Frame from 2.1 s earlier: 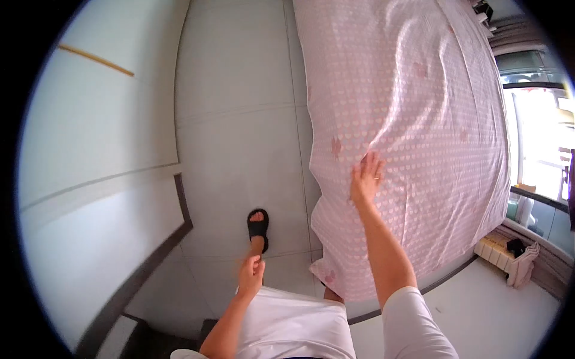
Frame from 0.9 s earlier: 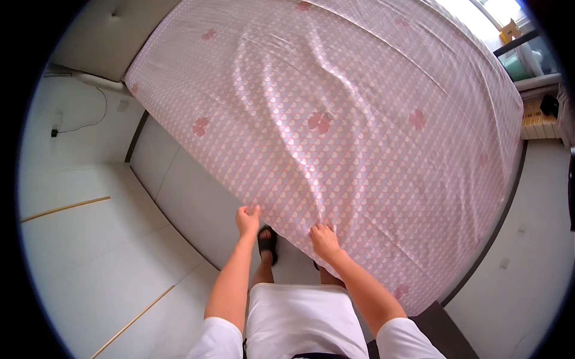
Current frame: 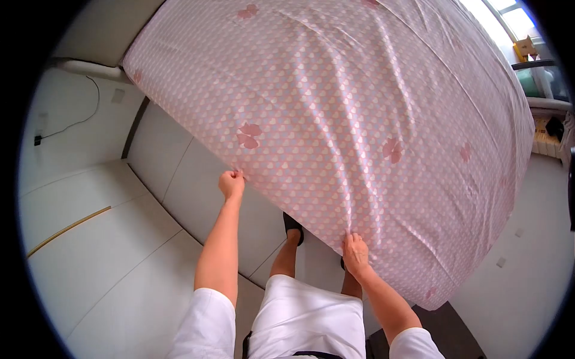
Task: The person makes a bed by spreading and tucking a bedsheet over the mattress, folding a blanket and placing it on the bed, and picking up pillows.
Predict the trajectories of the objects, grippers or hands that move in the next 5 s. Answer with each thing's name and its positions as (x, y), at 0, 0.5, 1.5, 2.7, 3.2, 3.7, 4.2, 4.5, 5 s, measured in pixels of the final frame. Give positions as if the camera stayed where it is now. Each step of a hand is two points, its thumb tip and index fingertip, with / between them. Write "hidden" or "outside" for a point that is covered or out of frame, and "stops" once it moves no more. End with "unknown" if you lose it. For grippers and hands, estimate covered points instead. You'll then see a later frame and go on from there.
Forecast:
pink patterned bedsheet: (368, 108) (346, 100) (363, 100) (244, 28) (240, 10) outside outside outside outside
left hand: (242, 170)/(238, 177) (235, 174)/(233, 179) (234, 174)/(233, 179) (147, 181)/(150, 184) (130, 117)/(130, 120) (130, 60)/(127, 58) (122, 56)/(120, 55) (122, 58)/(121, 55) (150, 49)/(151, 37)
right hand: (343, 245)/(347, 240) (337, 232)/(341, 224) (347, 199)/(345, 186) (163, 143)/(170, 127) (184, 98)/(199, 76) (174, 97)/(190, 75) (139, 72)/(149, 54) (127, 67)/(134, 52) (139, 75)/(140, 65)

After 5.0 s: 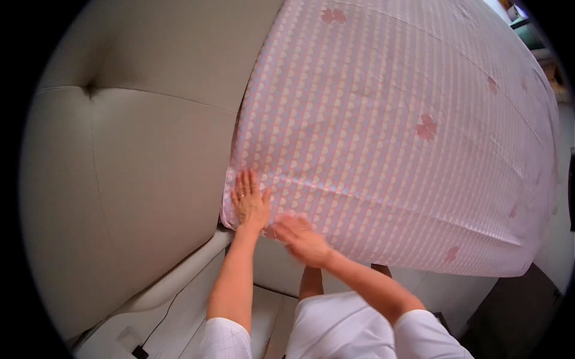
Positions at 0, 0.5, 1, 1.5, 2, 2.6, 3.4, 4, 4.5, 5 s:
pink patterned bedsheet: (422, 121) (430, 94) (429, 88) (446, 125) (470, 172) (499, 184) (521, 195) (530, 207) (531, 243) (532, 258)
left hand: (271, 194)/(254, 171) (250, 205)/(230, 187) (289, 141)/(280, 115) (267, 156)/(254, 135) (311, 221)/(302, 200) (435, 252)/(452, 212) (432, 248)/(452, 208) (474, 221)/(481, 201) (513, 258)/(518, 251) (511, 266)/(517, 259)
right hand: (294, 243)/(281, 228) (398, 167)/(416, 150) (397, 169)/(415, 151) (397, 170)/(415, 152) (455, 240)/(469, 237) (477, 203)/(488, 197) (501, 228)/(509, 224) (499, 259)/(503, 266) (495, 268)/(499, 269) (504, 285)/(507, 285)

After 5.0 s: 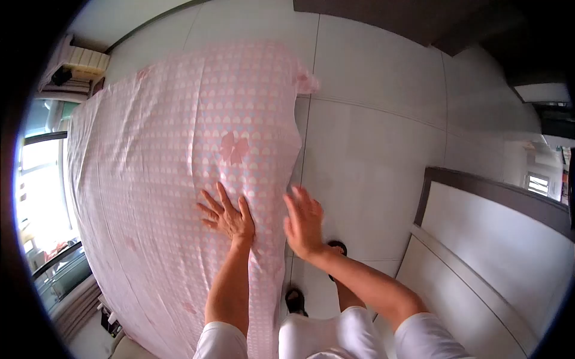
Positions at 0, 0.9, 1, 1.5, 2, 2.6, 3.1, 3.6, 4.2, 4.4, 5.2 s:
pink patterned bedsheet: (166, 202) (98, 183) (94, 179) (100, 116) (125, 91) (134, 103) (106, 136) (92, 146) (82, 175) (74, 169) (68, 164)
left hand: (242, 196)/(218, 185) (240, 204)/(223, 192) (218, 198)/(202, 192) (176, 87)/(160, 95) (223, 52)/(181, 73) (215, 59)/(179, 70) (212, 54)/(175, 72) (211, 54)/(179, 78) (182, 53)/(171, 78) (141, 78)/(131, 104) (132, 87)/(126, 125)
right hand: (287, 220)/(286, 198) (213, 87)/(205, 65) (227, 71)/(222, 49) (237, 69)/(232, 50) (306, 29)/(312, 31) (279, 60)/(286, 64) (288, 12)/(290, 13) (157, 67)/(143, 75) (106, 90)/(101, 93) (97, 102)/(91, 102) (96, 97)/(95, 97)

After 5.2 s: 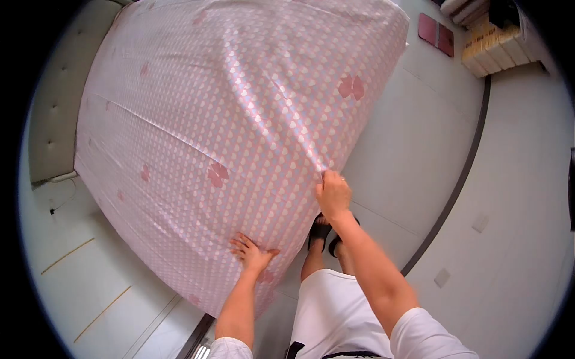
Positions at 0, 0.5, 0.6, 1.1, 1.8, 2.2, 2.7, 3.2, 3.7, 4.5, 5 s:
pink patterned bedsheet: (202, 130) (192, 101) (191, 96) (200, 65) outside outside outside outside (216, 60) (207, 55) (210, 26)
left hand: (277, 251)/(237, 235) (277, 253)/(235, 236) (278, 252)/(236, 234) (238, 175)/(219, 185) (343, 5)/(325, 0) outside outside (400, 42)/(382, 31) (219, 80)/(207, 96) (205, 57)/(193, 71) outside
right hand: (321, 184)/(325, 180) (285, 163)/(274, 139) (306, 127)/(299, 101) (339, 56)/(335, 39) (397, 10)/(399, 14) (384, 13)/(387, 20) (393, 13)/(394, 15) (313, 11)/(295, 2) outside outside outside

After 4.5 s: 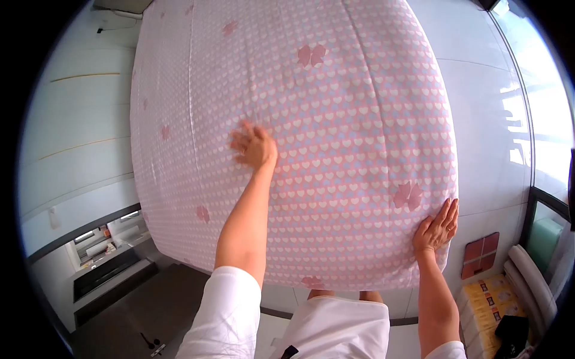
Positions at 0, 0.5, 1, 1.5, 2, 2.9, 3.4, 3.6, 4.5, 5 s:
pink patterned bedsheet: (265, 130) (286, 116) (408, 126) (373, 96) (327, 104) (270, 163) (237, 171) (224, 170) (203, 203) (228, 183)
left hand: (265, 125)/(247, 122) (465, 174)/(468, 150) (440, 221)/(439, 200) (453, 235)/(458, 216) (456, 236)/(460, 217) (331, 270)/(323, 252) (260, 262)/(245, 252) (232, 252)/(217, 247) (216, 261)/(205, 261) (272, 281)/(254, 271)
right hand: (433, 217)/(452, 199) (432, 218)/(451, 200) (442, 246)/(454, 229) (427, 257)/(424, 261) (436, 262)/(437, 261) (444, 252)/(463, 238) (304, 269)/(293, 255) (284, 255)/(273, 241) (254, 196)/(247, 177) (306, 273)/(293, 260)

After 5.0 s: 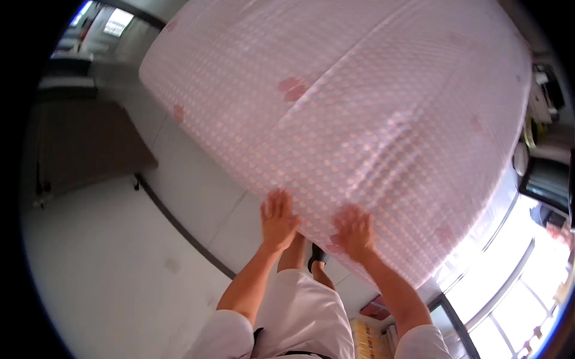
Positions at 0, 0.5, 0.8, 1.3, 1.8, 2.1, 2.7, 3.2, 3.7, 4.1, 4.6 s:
pink patterned bedsheet: (359, 103) (382, 30) (382, 30) (382, 30) (382, 30) (382, 30) (382, 30) (382, 30) (382, 30) hidden (502, 19)
left hand: (296, 218)/(286, 194) (242, 259)/(233, 251) (303, 260)/(292, 250) (373, 323)/(365, 309) (398, 307)/(389, 294) (478, 270)/(470, 260) (531, 200)/(526, 194) (528, 148)/(522, 148) unknown
right hand: (343, 234)/(343, 215) (422, 337)/(429, 327) outside/(413, 357) outside/(427, 358) (455, 347)/(456, 342) (525, 334)/(533, 327) unknown

